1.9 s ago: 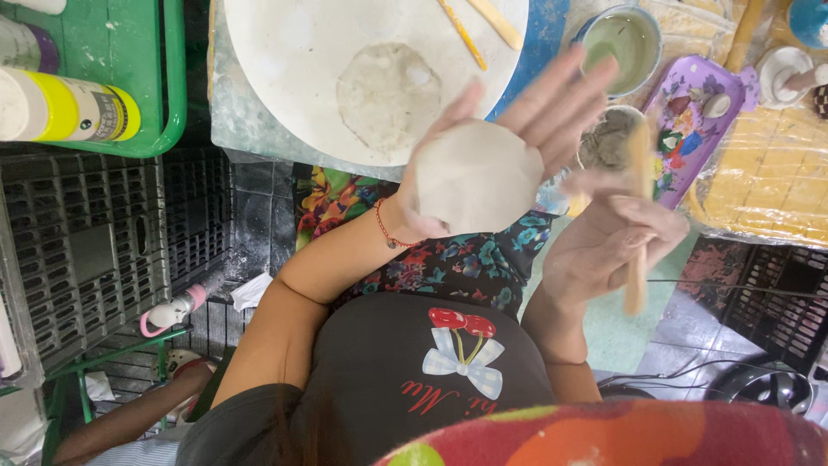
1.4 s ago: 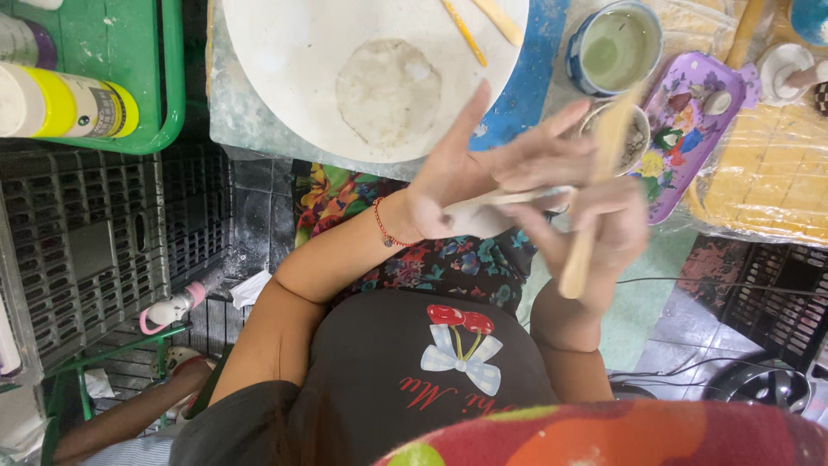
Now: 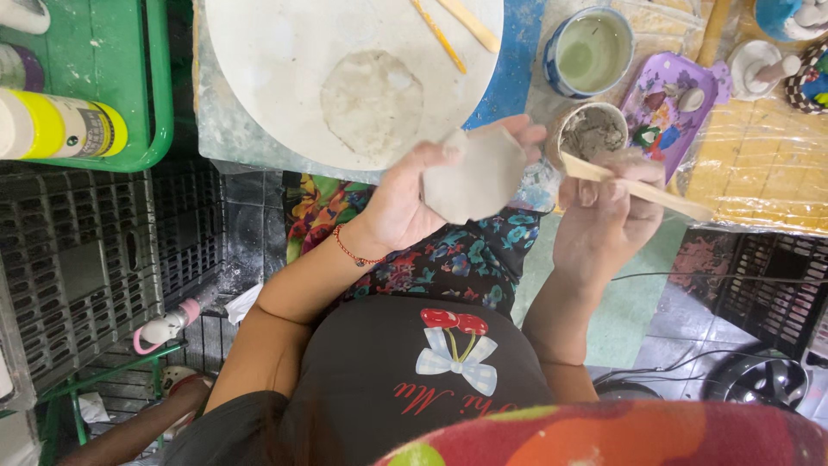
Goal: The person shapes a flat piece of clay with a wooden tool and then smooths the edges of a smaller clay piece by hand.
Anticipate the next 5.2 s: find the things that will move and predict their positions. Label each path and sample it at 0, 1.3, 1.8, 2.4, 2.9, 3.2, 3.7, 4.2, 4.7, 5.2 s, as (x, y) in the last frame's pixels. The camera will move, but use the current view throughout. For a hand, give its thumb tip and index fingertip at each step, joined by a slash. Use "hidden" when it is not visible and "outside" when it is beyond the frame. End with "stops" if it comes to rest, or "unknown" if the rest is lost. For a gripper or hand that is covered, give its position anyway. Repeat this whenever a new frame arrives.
flat gray clay slab: (472, 173) (502, 230) (500, 230) (500, 234) (501, 236) (501, 236) (504, 237) (504, 239) (507, 230) (507, 229)
flat wooden clay knife: (637, 188) (660, 249) (666, 239) (668, 230) (672, 226) (673, 222) (674, 218) (677, 210) (701, 216) (675, 246)
left hand: (452, 147)/(519, 122) (486, 196)/(553, 188) (486, 199)/(554, 195) (485, 203)/(551, 201) (486, 208)/(550, 205) (485, 207)/(550, 205) (487, 214)/(550, 203) (486, 211)/(545, 206) (484, 183)/(562, 199) (483, 184)/(554, 198)
right hand: (621, 183)/(612, 179) (622, 241)/(615, 216) (630, 233)/(617, 212) (620, 217)/(608, 204) (622, 214)/(603, 205) (613, 209)/(594, 199) (603, 200)/(603, 190) (608, 192)/(607, 187) (711, 218)/(727, 184) (647, 248)/(655, 221)

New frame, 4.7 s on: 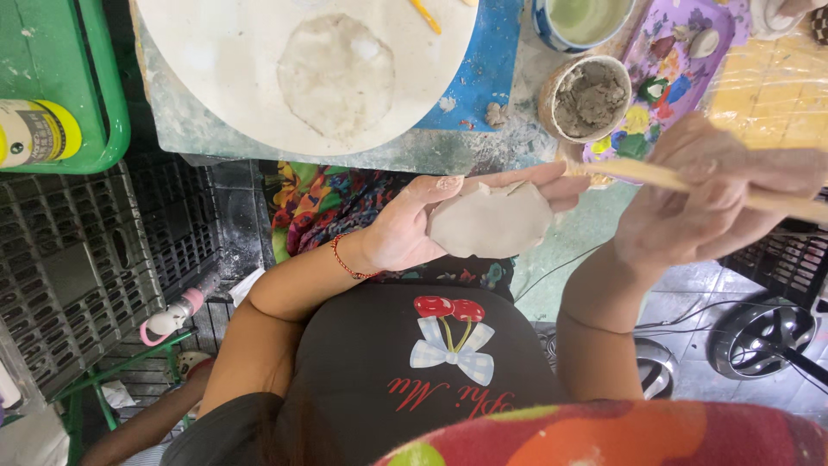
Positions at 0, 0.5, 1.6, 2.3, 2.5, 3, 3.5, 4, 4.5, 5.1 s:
flat gray clay slab: (490, 220) (491, 218) (491, 211) (480, 194) (470, 186) (497, 180) (504, 154) (501, 105) (475, 103) (437, 120)
flat wooden clay knife: (712, 188) (681, 225) (542, 257) (615, 194) (593, 181) (616, 198) (576, 95) (564, 259) (536, 267) (537, 293)
left hand: (457, 173)/(552, 178) (458, 172)/(544, 176) (452, 156)/(546, 144) (433, 155)/(524, 126) (408, 146)/(508, 108) (372, 114)/(480, 63) (468, 78)/(557, 72) (372, 25)/outside (335, 48)/outside (319, 155)/outside
right hand: (723, 191)/(742, 147) (649, 231)/(658, 196) (513, 246)/(535, 240) (601, 221)/(602, 199) (553, 189)/(583, 180) (541, 187)/(603, 202) (529, 159)/(575, 129) (549, 266)/(563, 236) (496, 253)/(516, 224) (476, 237)/(489, 231)

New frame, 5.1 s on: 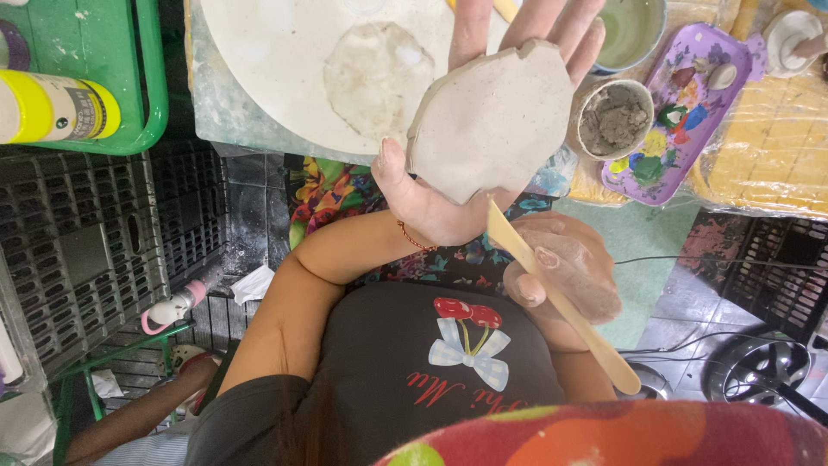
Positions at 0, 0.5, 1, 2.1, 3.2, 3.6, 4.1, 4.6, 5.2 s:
flat gray clay slab: (492, 122) (513, 122) (515, 124) (518, 126) (507, 120) (510, 123) (504, 108) (511, 113) (512, 126)
flat wooden clay knife: (561, 298) (564, 285) (569, 281) (571, 278) (563, 270) (560, 277) (564, 280) (579, 271) (564, 276)
left hand: (375, 145)/outside (375, 60)/outside (383, 55)/outside (392, 59)/outside (375, 62)/outside (373, 52)/outside (373, 43)/outside (382, 47)/outside (371, 70)/outside
right hand: (505, 240)/(517, 235) (525, 258)/(553, 242) (529, 268)/(552, 237) (535, 261)/(559, 234) (528, 237)/(542, 217) (532, 243)/(541, 224) (541, 252)/(541, 233) (559, 269)/(564, 241) (527, 251)/(536, 238)

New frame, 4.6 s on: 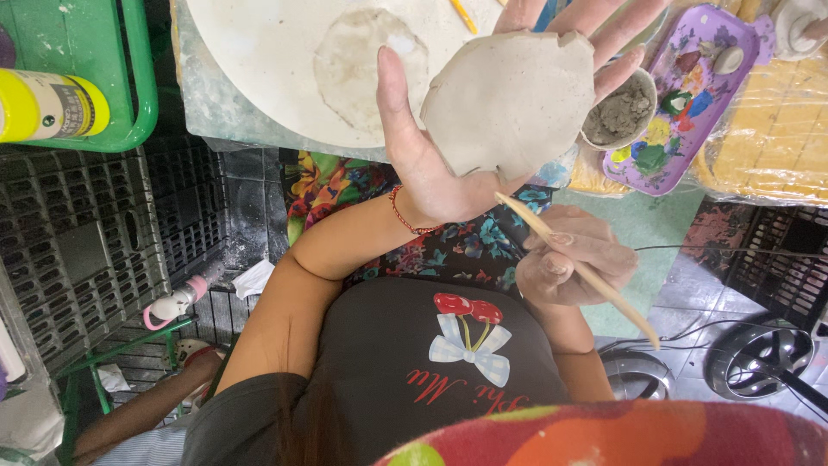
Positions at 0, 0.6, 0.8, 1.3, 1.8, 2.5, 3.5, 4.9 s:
flat gray clay slab: (507, 105) (507, 119) (507, 119) (504, 110) (457, 147) (454, 163) (468, 106) (420, 72)
flat wooden clay knife: (580, 267) (564, 272) (564, 272) (588, 282) (540, 308) (538, 306) (605, 245) (570, 176)
left hand: (371, 38)/outside (358, 63)/outside (370, 97)/outside (380, 58)/outside (353, 220)/(378, 50) (361, 228)/(383, 69) (359, 86)/outside (311, 54)/outside
right hand: (558, 265)/(563, 235) (525, 247)/(535, 233) (525, 243)/(534, 232) (557, 244)/(564, 238) (503, 252)/(513, 262) (495, 249)/(498, 249) (587, 239)/(603, 203) (565, 139)/(550, 131)

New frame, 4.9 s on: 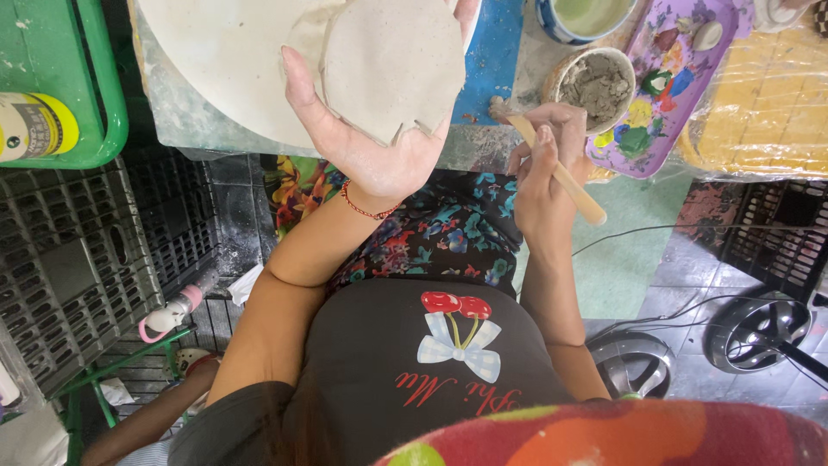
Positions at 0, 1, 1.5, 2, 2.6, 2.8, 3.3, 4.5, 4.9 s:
flat gray clay slab: (393, 67) (336, 55) (291, 55) (271, 52) (237, 62) (169, 63) (200, 65) (429, 40) (450, 61)
flat wooden clay knife: (554, 166) (544, 178) (484, 163) (505, 168) (381, 122) (431, 34) outside stops
thin yellow sculpting tool: (405, 5) (405, 5) (405, 5) (405, 5) (405, 5) (405, 5) outside (590, 132) (660, 120)
small lump of clay scraps: (499, 110) hidden hidden (507, 108) (377, 53) (373, 41) (373, 41) hidden hidden
left hand: (279, 55)/outside (205, 53)/outside (178, 73)/(239, 0) (153, 65)/outside (116, 80)/(183, 8) (34, 86)/outside (47, 76)/outside (311, 2)/outside (340, 9)/outside
right hand: (547, 127)/(532, 120) (495, 108)/(516, 129) (430, 68)/(450, 79) (497, 125)/(517, 110) (370, 75)/(397, 42) outside outside (563, 155)/(615, 67) (619, 140)/(617, 109)

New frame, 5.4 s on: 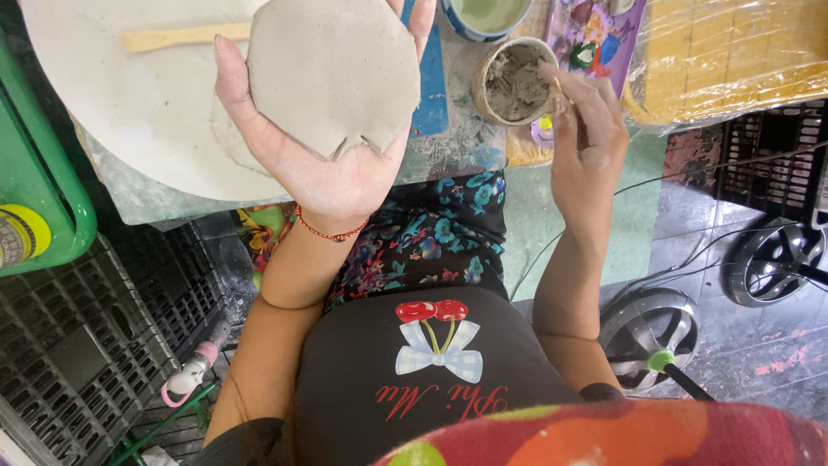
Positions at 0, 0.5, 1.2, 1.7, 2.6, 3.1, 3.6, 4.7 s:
thin yellow sculpting tool: (559, 91) (547, 88) (539, 79) (537, 76) (536, 73) (535, 77) (541, 83) (518, 140)
left hand: (210, 51)/outside (209, 55)/outside (219, 63)/(311, 5) (224, 61)/(311, 10) (228, 58)/(310, 12) (227, 49)/(311, 4) (229, 39)/outside (237, 49)/(318, 14)
right hand: (565, 100)/(550, 76) (552, 88)/(543, 77) (545, 88)/(537, 73) (543, 85)/(537, 71) (543, 89)/(540, 69) (537, 90)/(538, 77) (542, 94)/(543, 83) (518, 145)/(521, 138)

